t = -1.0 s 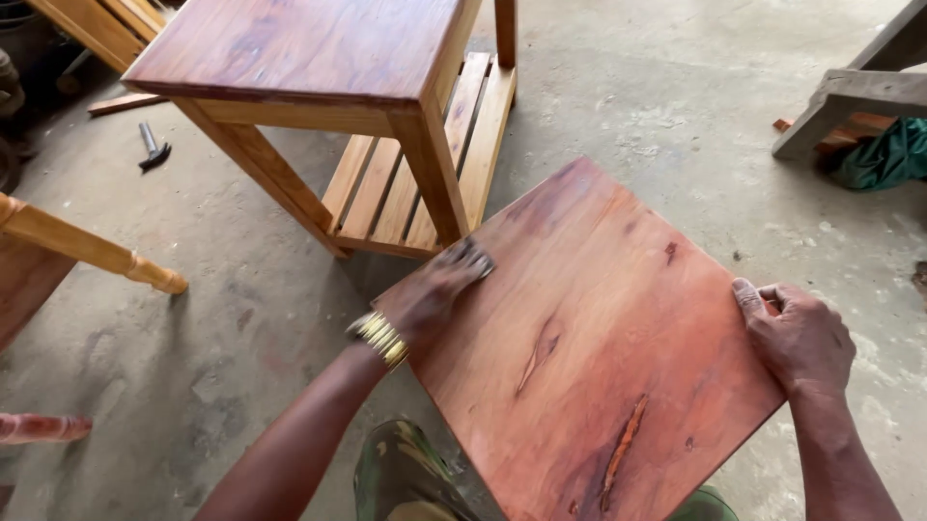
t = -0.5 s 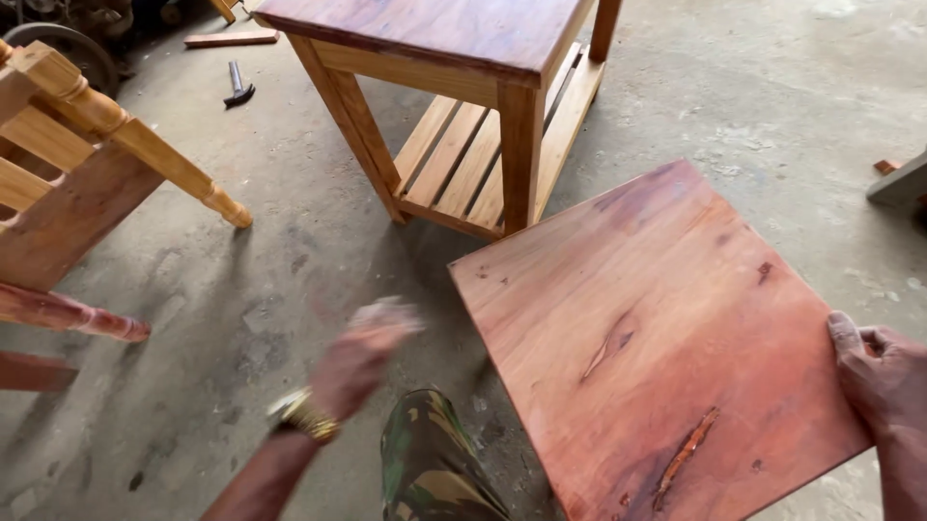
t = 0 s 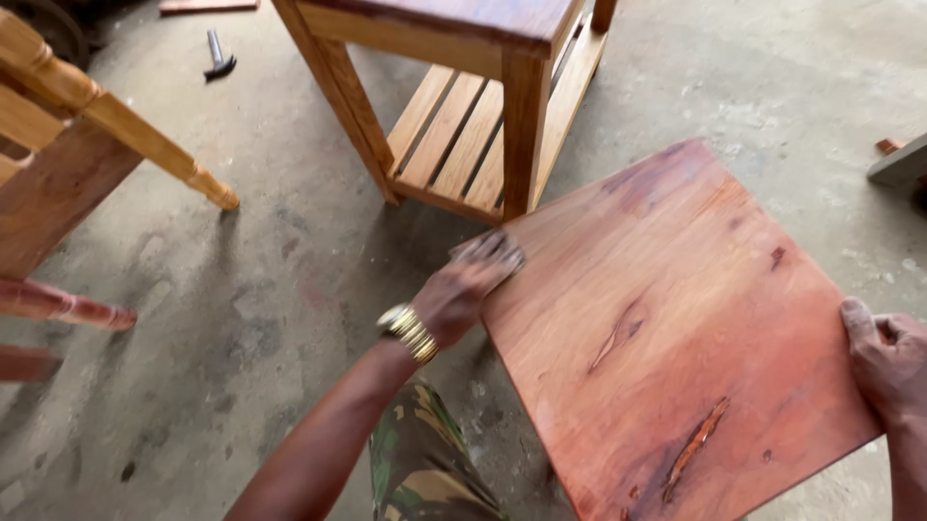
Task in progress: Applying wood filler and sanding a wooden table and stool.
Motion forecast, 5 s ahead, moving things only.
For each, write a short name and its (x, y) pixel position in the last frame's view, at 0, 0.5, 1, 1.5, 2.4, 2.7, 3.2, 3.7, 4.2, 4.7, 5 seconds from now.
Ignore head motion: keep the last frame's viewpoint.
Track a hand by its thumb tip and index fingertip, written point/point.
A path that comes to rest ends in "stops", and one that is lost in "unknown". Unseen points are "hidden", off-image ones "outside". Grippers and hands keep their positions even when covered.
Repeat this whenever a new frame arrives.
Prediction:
folded sandpaper piece: (500, 255) (477, 271) (518, 271) (447, 253) (579, 191) (643, 173) (614, 168) (578, 195) (454, 281) (440, 298) (432, 309)
left hand: (464, 285)/(499, 266) (475, 290)/(504, 272) (496, 304)/(527, 289) (430, 271)/(443, 249) (580, 200)/(586, 197) (640, 166)/(650, 164) (614, 171)/(619, 171) (571, 201)/(579, 194) (437, 307)/(450, 280) (469, 400)/(460, 364) (439, 319)/(420, 291)
right hand: (851, 313)/(851, 337) (842, 314)/(850, 337) (829, 311)/(845, 335) (839, 309)/(844, 336) (814, 305)/(823, 325) (804, 307)/(812, 327) (809, 307)/(817, 324) (785, 306)/(797, 324) (826, 300)/(845, 322) (850, 311)/(856, 335) (842, 314)/(857, 349)

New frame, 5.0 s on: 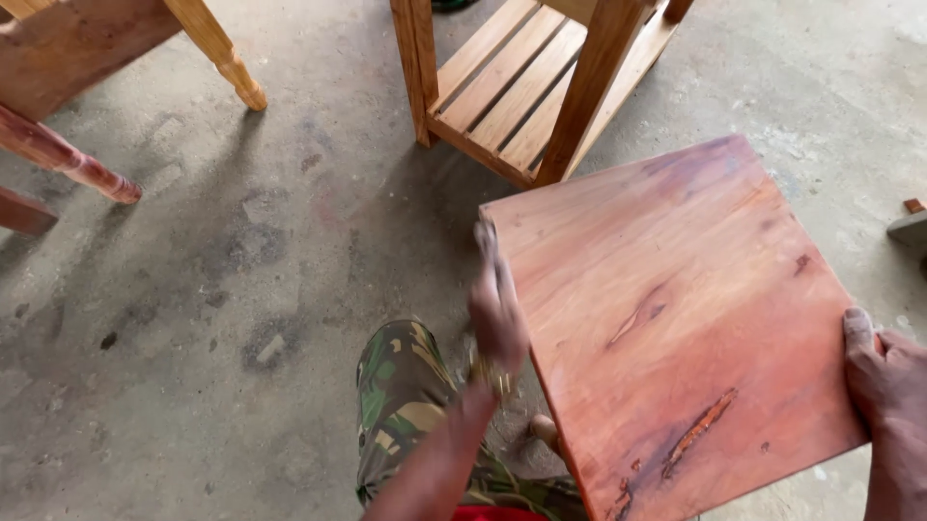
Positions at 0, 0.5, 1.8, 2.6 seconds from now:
folded sandpaper piece: (488, 232) (545, 375) (699, 396) (791, 455)
left hand: (494, 242)/(479, 212) (547, 404)/(533, 356) (668, 367)/(689, 344) (714, 301)/(729, 258)
right hand: (857, 325)/(857, 361) (855, 326)/(859, 361) (730, 450)/(794, 435) (788, 469)/(793, 451)

